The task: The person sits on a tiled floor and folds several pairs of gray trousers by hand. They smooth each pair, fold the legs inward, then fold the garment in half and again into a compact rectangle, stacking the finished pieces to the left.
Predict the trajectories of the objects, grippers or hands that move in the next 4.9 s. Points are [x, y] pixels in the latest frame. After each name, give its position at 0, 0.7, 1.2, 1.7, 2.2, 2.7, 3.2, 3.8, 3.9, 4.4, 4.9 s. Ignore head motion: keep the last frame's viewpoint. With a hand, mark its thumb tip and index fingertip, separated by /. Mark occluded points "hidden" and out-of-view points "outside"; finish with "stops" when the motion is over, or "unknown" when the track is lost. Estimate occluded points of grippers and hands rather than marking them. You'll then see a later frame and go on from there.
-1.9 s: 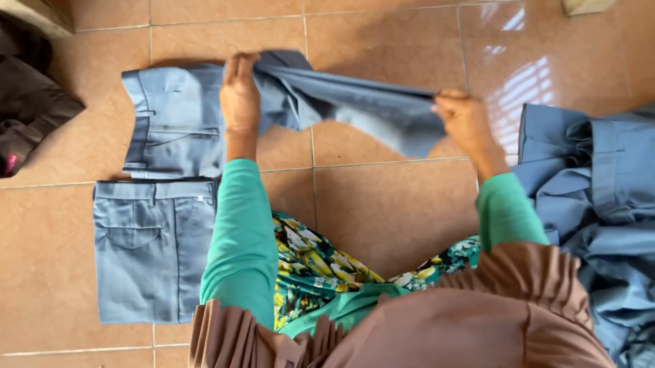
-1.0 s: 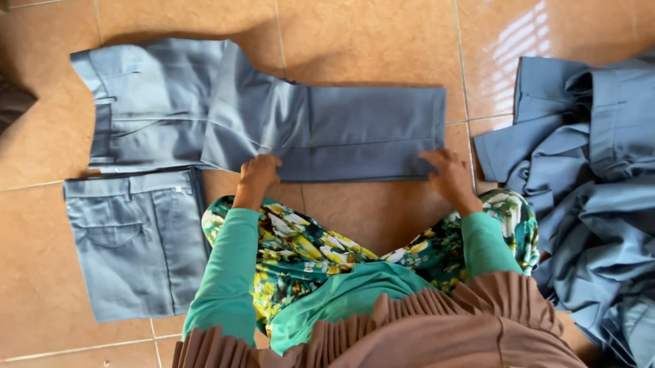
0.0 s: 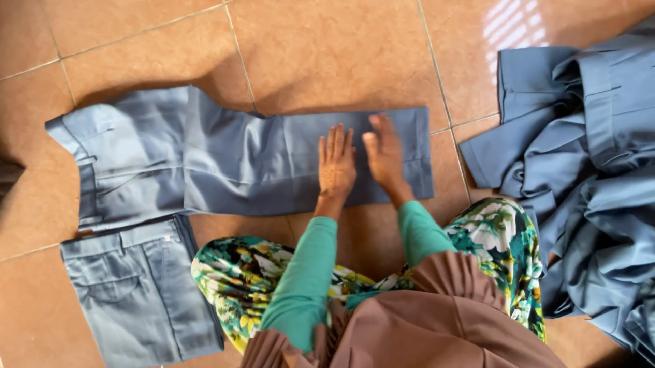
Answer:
gray trousers: [241, 162] [241, 162] [241, 162] [250, 151] [313, 143] [325, 145] [299, 138] [290, 149] stops
left hand: [352, 148]/[350, 130] [282, 142]/[266, 125] [306, 159]/[291, 142] [305, 171]/[284, 158] [377, 175]/[368, 160] [436, 196]/[430, 191] [316, 166]/[309, 162] [359, 165]/[347, 142] stops
right hand: [367, 133]/[374, 117] [381, 118]/[384, 91] [379, 142]/[388, 118] [412, 147]/[428, 137] [501, 135]/[506, 107] [422, 118]/[434, 81] [347, 152]/[350, 140] [441, 111]/[443, 98] [440, 107]/[440, 100] [505, 36]/[492, 34] [431, 97]/[441, 86]

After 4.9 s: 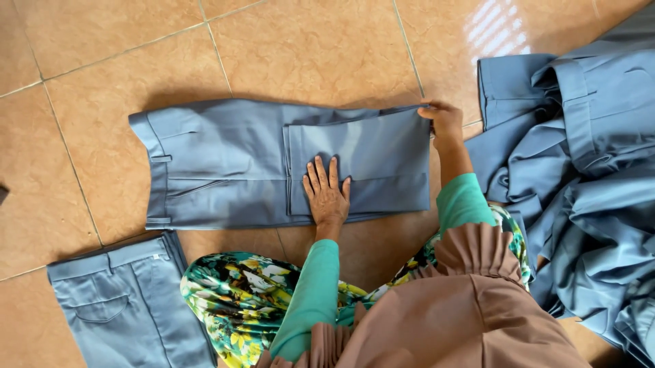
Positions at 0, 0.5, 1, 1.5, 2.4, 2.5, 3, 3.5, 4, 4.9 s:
gray trousers: [278, 166] [279, 168] [276, 165] [276, 165] [288, 167] [288, 169] [349, 203] [318, 187] [310, 181] [301, 190]
left hand: [349, 178]/[333, 157] [348, 179]/[333, 159] [349, 179]/[334, 159] [349, 174]/[334, 154] [333, 207]/[310, 185] [345, 218]/[313, 188] [382, 226]/[395, 200] [252, 215]/[243, 203] [245, 204]/[245, 193] [378, 153]/[375, 158]
right hand: [417, 111]/[426, 101] [426, 111]/[426, 98] [356, 145]/[359, 129] [403, 129]/[417, 107] [415, 173]/[429, 157] [425, 170]/[434, 156] [398, 181]/[406, 143] [322, 187]/[329, 150] [281, 221]/[280, 194] [370, 213]/[378, 210]

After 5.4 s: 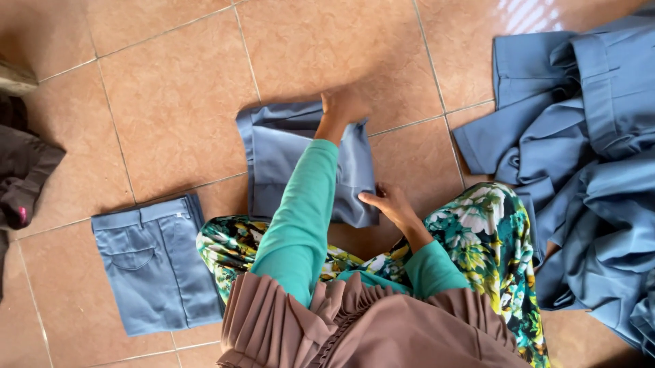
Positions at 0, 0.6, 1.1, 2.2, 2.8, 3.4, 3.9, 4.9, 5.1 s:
gray trousers: [297, 164] [322, 160] [324, 161] [326, 162] [296, 184] [326, 135] [329, 124] [332, 131] [333, 132]
left hand: [372, 102]/[361, 96] [348, 119]/[340, 99] [277, 136]/[268, 128] [282, 178]/[263, 181] [257, 195]/[258, 188] [268, 146]/[265, 135] [300, 179]/[292, 182] [289, 179]/[288, 180] [287, 182]/[289, 183]
right hand: [362, 194]/[370, 191] [387, 175]/[401, 168] [361, 144]/[359, 125] [346, 193]/[342, 169] [370, 215]/[346, 186] [380, 187]/[391, 170] [385, 177]/[391, 171] [409, 159]/[405, 165] [398, 162]/[402, 164]

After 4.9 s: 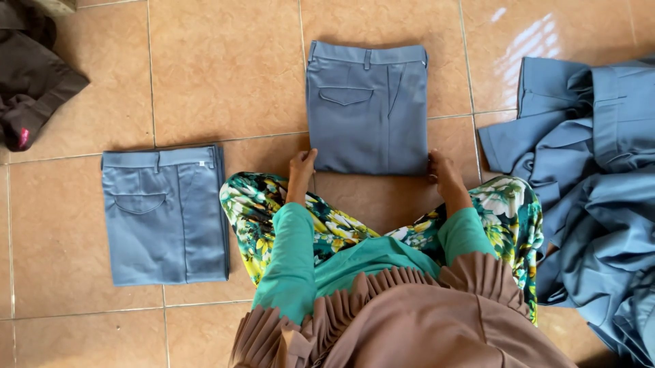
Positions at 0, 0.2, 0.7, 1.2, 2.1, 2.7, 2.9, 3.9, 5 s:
left hand: [315, 150]/[311, 153] [313, 153]/[312, 156] [314, 161]/[315, 165] [317, 147]/[312, 152] [368, 105]/[360, 82] [377, 133]/[370, 111] [333, 137]/[323, 120] [326, 175]/[321, 174] [384, 155]/[377, 169]
right hand: [432, 149]/[425, 157] [420, 153]/[421, 157] [431, 155]/[435, 161] [425, 146]/[430, 149] [395, 93]/[412, 72] [387, 124]/[403, 104] [389, 127]/[403, 108] [435, 162]/[438, 162] [418, 170]/[422, 174]

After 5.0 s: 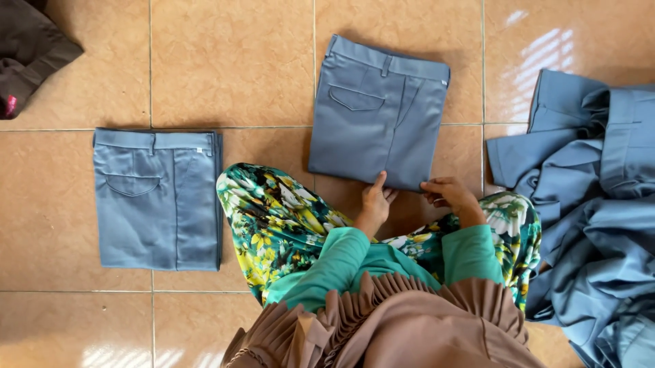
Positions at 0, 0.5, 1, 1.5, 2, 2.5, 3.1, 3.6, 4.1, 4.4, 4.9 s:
gray trousers: [379, 116] [359, 130] [185, 153] [164, 205] [156, 205] [152, 211] stops
left hand: [388, 166]/[379, 177] [346, 173]/[336, 167] [158, 213]/[153, 204] [190, 261]/[183, 258] [186, 262]/[141, 274] [184, 186]/[160, 182] [188, 177]/[165, 172] [207, 160]/[183, 150] [290, 128]/[273, 110] [340, 120]/[329, 95] [503, 175]/[514, 152]
right hand: [420, 184]/[423, 188] [420, 112]/[415, 116] [213, 75]/[215, 54] [178, 163]/[205, 143] [204, 155]/[190, 121] [181, 182]/[166, 163] [186, 175]/[174, 153] [208, 157]/[201, 132] [298, 126]/[302, 101] [355, 121]/[369, 99] [510, 179]/[535, 170]

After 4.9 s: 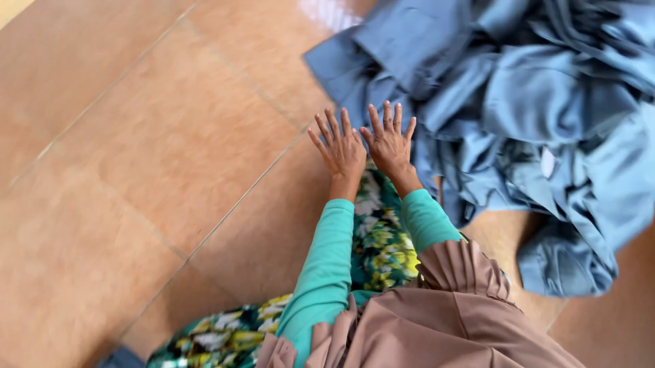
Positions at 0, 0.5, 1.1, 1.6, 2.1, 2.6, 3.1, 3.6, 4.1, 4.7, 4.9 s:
gray trousers: [548, 97] [548, 97] [297, 95] [436, 81] [453, 89] [450, 80] [358, 106] [327, 126] [226, 194] [237, 191] [236, 193]
left hand: [353, 132]/[342, 111] [296, 160]/[271, 149] [241, 164]/[232, 172] [291, 128]/[281, 114] [433, 113]/[425, 108] [332, 120]/[326, 128] [208, 154]/[204, 155] [216, 203]/[193, 213] [106, 341]/[96, 360] [213, 259]/[231, 259] [209, 261]/[221, 259]
right hand: [360, 130]/[370, 108] [319, 100]/[301, 89] [272, 200]/[247, 179] [411, 91]/[402, 91] [434, 50]/[433, 33] [364, 64]/[381, 32] [233, 122]/[219, 102] [271, 202]/[247, 195] [243, 230]/[225, 232] [227, 216]/[226, 217] [224, 219]/[234, 222]

